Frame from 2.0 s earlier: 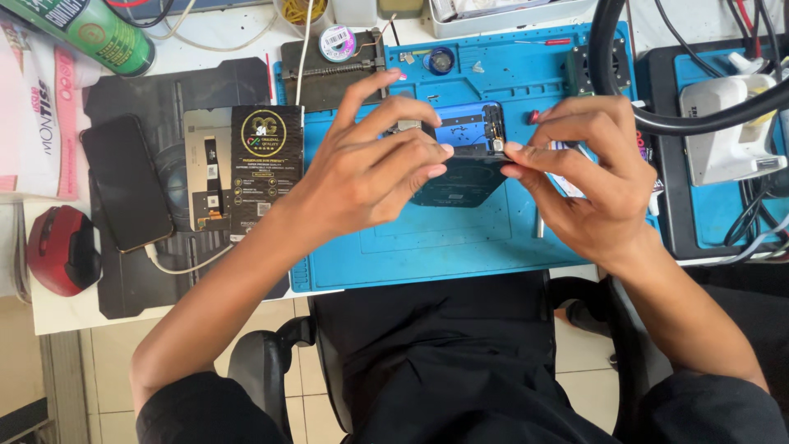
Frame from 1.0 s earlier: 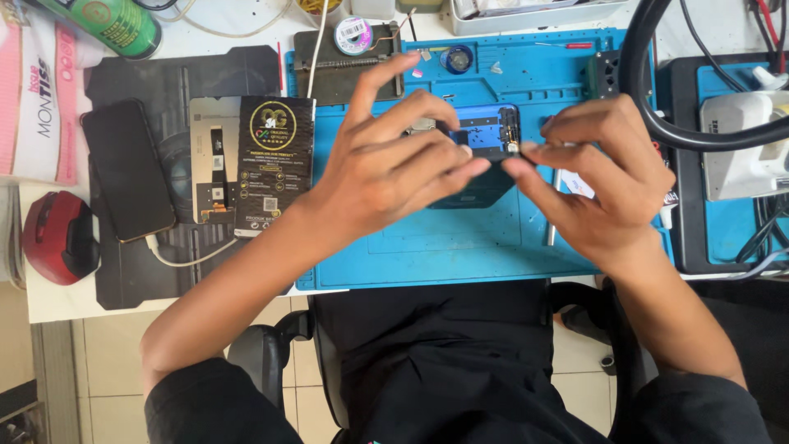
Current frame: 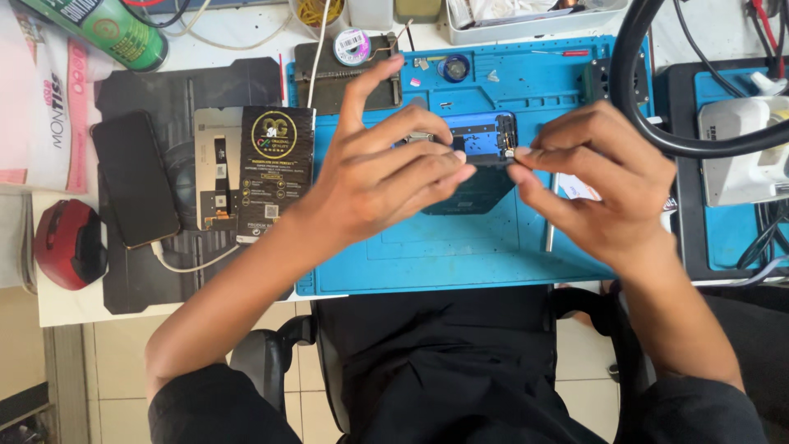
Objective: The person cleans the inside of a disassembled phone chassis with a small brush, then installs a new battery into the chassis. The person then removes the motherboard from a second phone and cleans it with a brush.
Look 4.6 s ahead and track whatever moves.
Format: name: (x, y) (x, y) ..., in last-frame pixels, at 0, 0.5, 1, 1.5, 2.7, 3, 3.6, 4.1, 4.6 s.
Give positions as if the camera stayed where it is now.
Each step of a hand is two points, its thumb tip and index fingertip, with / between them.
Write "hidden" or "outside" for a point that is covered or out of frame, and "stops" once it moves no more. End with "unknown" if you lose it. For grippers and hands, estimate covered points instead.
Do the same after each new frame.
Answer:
phone chassis with screen and battery: (471, 187) (469, 191) (468, 160) (469, 158) (474, 161) (473, 174) (467, 187) (466, 181) (472, 167)
left hand: (460, 168)/(452, 162) (475, 173)/(448, 164) (437, 191)/(442, 108) (439, 216)/(446, 106) (453, 192)/(453, 108) (455, 155)/(438, 144) (483, 157)/(442, 153) (464, 153)/(441, 149) (444, 186)/(447, 120)
right hand: (508, 170)/(527, 155) (501, 166)/(527, 154) (491, 182)/(508, 97) (476, 216)/(532, 96) (492, 189)/(524, 107) (512, 152)/(530, 133) (502, 155)/(534, 145) (506, 145)/(527, 140) (487, 190)/(521, 111)

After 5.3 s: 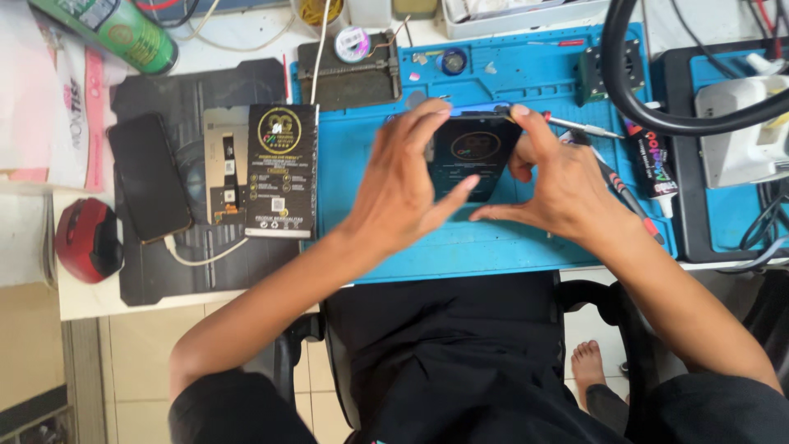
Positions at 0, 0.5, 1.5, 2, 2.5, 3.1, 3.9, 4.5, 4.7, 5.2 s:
phone chassis with screen and battery: (472, 158) (488, 178) (381, 231) (405, 219) (441, 221) (450, 224) (448, 224) (454, 224) (454, 224) (462, 226)
left hand: (473, 185)/(443, 115) (514, 183)/(473, 121) (387, 271)/(327, 180) (406, 260)/(352, 175) (423, 262)/(383, 165) (181, 171)/(72, 146) (380, 220)/(361, 210) (435, 240)/(427, 232) (419, 236)/(420, 216) (453, 228)/(440, 204)
right hand: (483, 216)/(525, 107) (490, 217)/(512, 142) (486, 253)/(548, 163) (466, 270)/(500, 142) (486, 253)/(515, 145) (492, 257)/(500, 157) (489, 257)/(490, 161) (500, 264)/(499, 162) (509, 254)/(500, 171) (518, 212)/(500, 196)

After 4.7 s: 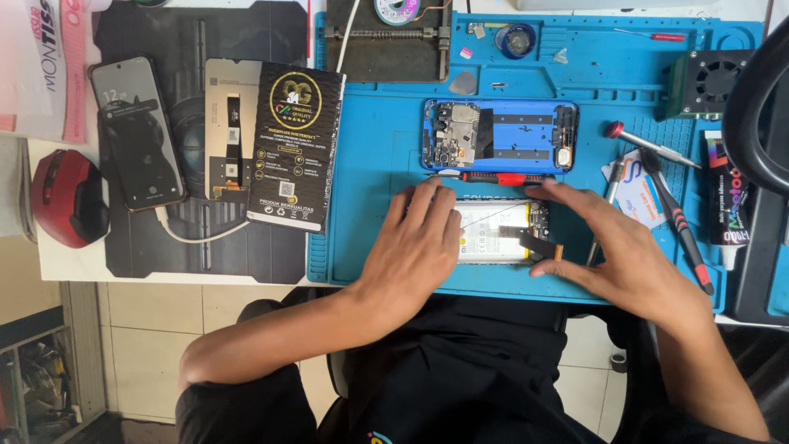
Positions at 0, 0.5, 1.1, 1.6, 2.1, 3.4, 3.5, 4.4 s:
left hand: (440, 237)/(443, 214) (480, 236)/(469, 206) (459, 222)/(467, 208) (429, 223)/(454, 203) (433, 223)/(453, 209) (432, 219)/(441, 204) (439, 232)/(438, 213) (439, 217)/(439, 202)
right hand: (537, 274)/(548, 182) (556, 228)/(540, 208) (547, 226)/(538, 207) (556, 241)/(534, 205) (565, 238)/(540, 206) (534, 231)/(497, 205) (525, 225)/(487, 202) (511, 218)/(471, 203)

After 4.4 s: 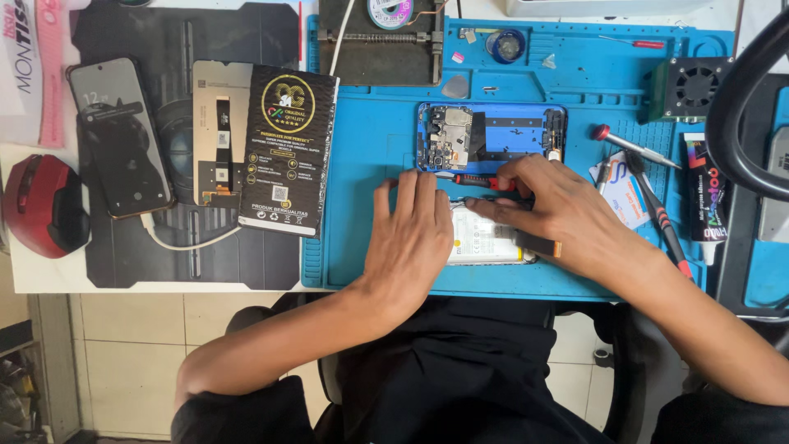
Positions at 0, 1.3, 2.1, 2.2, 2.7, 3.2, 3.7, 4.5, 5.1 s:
phone motherboard: (450, 137) (450, 137) (450, 137) (450, 137) (450, 137) (447, 136) (447, 136) (474, 133) (641, 272)
left hand: (432, 219)/(432, 203) (429, 223)/(431, 203) (425, 213)/(428, 206) (426, 213)/(427, 206) (424, 187)/(433, 140) (417, 164)/(451, 78) (422, 169)/(453, 78) (449, 175)/(481, 44) (524, 295)/(565, 124)
right hand: (503, 218)/(465, 204) (493, 218)/(451, 205) (480, 205)/(442, 204) (491, 206)/(448, 197) (554, 175)/(516, 149) (509, 199)/(503, 171) (522, 196)/(515, 173) (505, 204)/(528, 97) (769, 354)/(606, 217)

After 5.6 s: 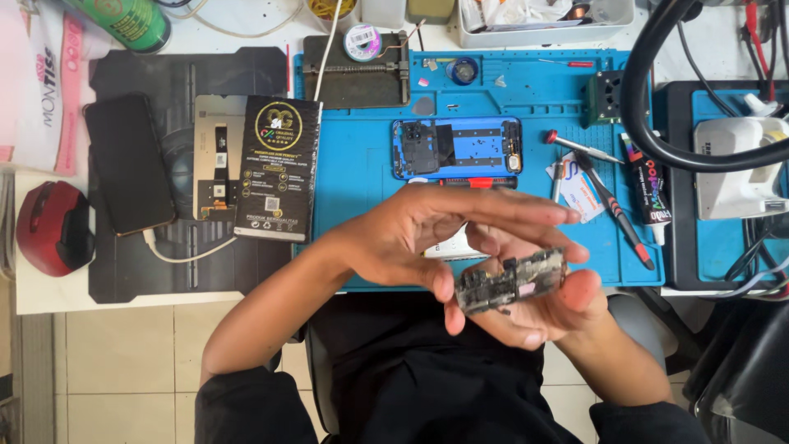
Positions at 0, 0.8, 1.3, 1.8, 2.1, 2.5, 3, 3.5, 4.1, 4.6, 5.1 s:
phone motherboard: (510, 280) (338, 180) (344, 177) (359, 180) (367, 179) (373, 181) (371, 177) (342, 160) (337, 158) (358, 195) (333, 203)
left hand: (438, 293)/(532, 220) (272, 190)/(360, 129) (286, 156)/(378, 143) (308, 154)/(395, 147) (315, 152)/(399, 150) (326, 152)/(404, 156) (323, 149)/(404, 148) (295, 138)/(370, 132) (339, 156)/(355, 131) (381, 233)/(355, 166) (351, 245)/(328, 192)
right hand: (599, 280)/(467, 235) (517, 298)/(513, 299) (502, 312)/(501, 296) (562, 264)/(544, 255) (594, 234)/(578, 209) (544, 292)/(537, 272) (551, 276)/(545, 266) (502, 298)/(498, 287) (425, 267)/(422, 255) (426, 265)/(430, 231) (432, 270)/(457, 207)

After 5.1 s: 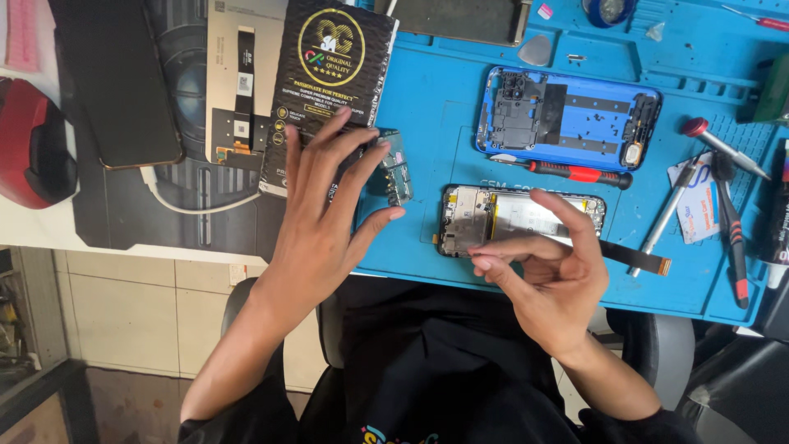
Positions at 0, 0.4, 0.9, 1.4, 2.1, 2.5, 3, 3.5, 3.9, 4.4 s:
left hand: (401, 214)/(385, 147) (385, 209)/(371, 145) (480, 288)/(482, 261) (470, 264)/(480, 249) (432, 244)/(434, 234) (430, 244)/(430, 238) (420, 241)/(426, 236) (408, 241)/(419, 224) (413, 255)/(434, 227) (408, 252)/(428, 231)
right hand: (488, 257)/(538, 189) (503, 263)/(537, 189) (493, 279)/(509, 198) (489, 267)/(510, 195) (517, 279)/(524, 250) (513, 277)/(520, 252) (510, 278)/(515, 253) (506, 278)/(512, 254) stops

